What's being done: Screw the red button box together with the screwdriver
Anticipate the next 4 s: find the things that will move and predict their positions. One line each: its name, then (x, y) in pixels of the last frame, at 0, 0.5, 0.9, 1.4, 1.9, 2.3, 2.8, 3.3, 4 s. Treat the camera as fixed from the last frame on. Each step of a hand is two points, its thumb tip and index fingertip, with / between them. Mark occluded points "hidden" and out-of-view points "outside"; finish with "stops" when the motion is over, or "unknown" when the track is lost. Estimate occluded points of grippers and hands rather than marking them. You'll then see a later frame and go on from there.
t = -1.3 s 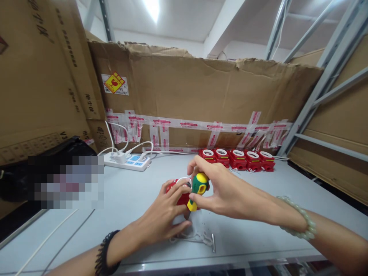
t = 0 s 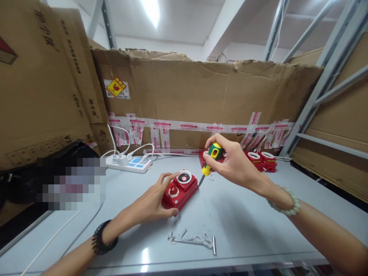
green and yellow screwdriver: (209, 164) (202, 173) (200, 173) (200, 174) (198, 174) (200, 175) (196, 174) (195, 176) (198, 174)
red button box base: (184, 198) (185, 206) stops
right hand: (207, 155)/(208, 151) (200, 163)/(201, 160) (198, 165)/(198, 162) (191, 162)/(203, 161) (191, 166)/(203, 166) (194, 166)/(203, 161) (190, 171)/(193, 162) (195, 171)/(191, 166) (191, 167)/(198, 159)

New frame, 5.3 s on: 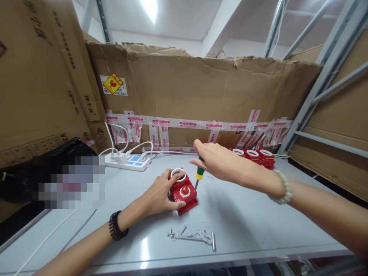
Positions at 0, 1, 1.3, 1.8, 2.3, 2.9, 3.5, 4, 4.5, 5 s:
green and yellow screwdriver: (200, 172) (199, 171) (199, 171) (197, 171) (199, 170) (202, 171) (202, 178) (185, 178) (187, 178) (191, 177)
small silver screw: (194, 192) (194, 192) (194, 192) (194, 192) (194, 192) (195, 192) (188, 205) (182, 217) stops
left hand: (182, 202)/(186, 174) (182, 202)/(186, 173) (182, 203)/(186, 174) (182, 202)/(186, 174) (183, 202)/(186, 174) (183, 203)/(186, 172) (189, 221)/(190, 209) (178, 204)/(184, 171) (182, 203)/(182, 169) (181, 199)/(180, 169)
right hand: (194, 161)/(198, 156) (201, 167)/(192, 156) (199, 164)/(194, 156) (195, 168)/(197, 159) (194, 166)/(200, 161) (201, 166)/(202, 159) (200, 173)/(202, 168) (184, 173)/(186, 172) (186, 170)/(187, 170) (189, 171)/(191, 169)

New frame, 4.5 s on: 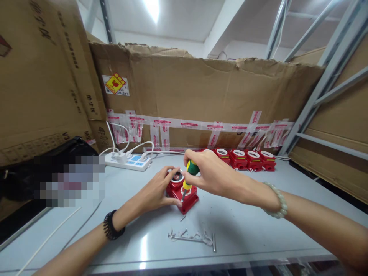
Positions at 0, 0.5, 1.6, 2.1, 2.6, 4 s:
right hand: (187, 171)/(188, 171) (191, 172)/(193, 170) (191, 173)/(191, 167) (186, 176)/(190, 174) (189, 172)/(195, 165) (189, 173)/(190, 165)

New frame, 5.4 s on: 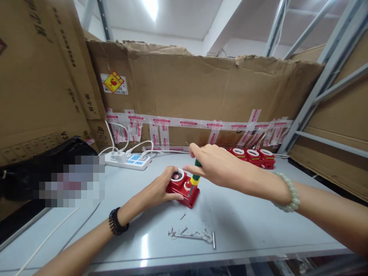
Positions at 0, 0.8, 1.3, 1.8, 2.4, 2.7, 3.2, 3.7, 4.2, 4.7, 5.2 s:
right hand: (190, 166)/(194, 160) (188, 174)/(195, 163) (187, 166)/(195, 163) (190, 171)/(186, 162) (199, 164)/(195, 157) (194, 168)/(188, 163) (192, 167)/(187, 162) (195, 160)/(193, 157) (190, 164)/(198, 157) (192, 170)/(191, 160) (192, 169)/(191, 164)

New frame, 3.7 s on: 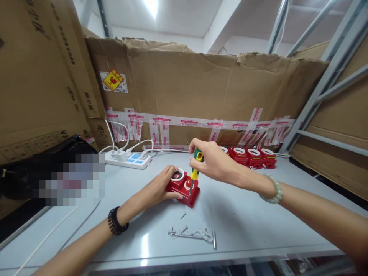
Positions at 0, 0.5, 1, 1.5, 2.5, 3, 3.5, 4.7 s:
green and yellow screwdriver: (195, 169) (198, 175) (195, 176) (195, 175) (228, 202) (189, 191) (196, 216) (201, 184)
small silver screw: (190, 195) (190, 195) (190, 195) (190, 195) (189, 194) hidden hidden (187, 224)
left hand: (184, 196)/(182, 172) (184, 197)/(182, 172) (184, 197)/(182, 173) (184, 197)/(182, 173) (183, 198)/(182, 174) (184, 197)/(182, 174) (183, 197)/(181, 172) (178, 175)/(180, 163)
right hand: (196, 160)/(193, 156) (190, 164)/(199, 156) (192, 170)/(192, 159) (192, 168)/(192, 163) (193, 189)/(197, 193) (192, 194)/(194, 198) (190, 219)/(191, 219) (186, 195)/(196, 185)

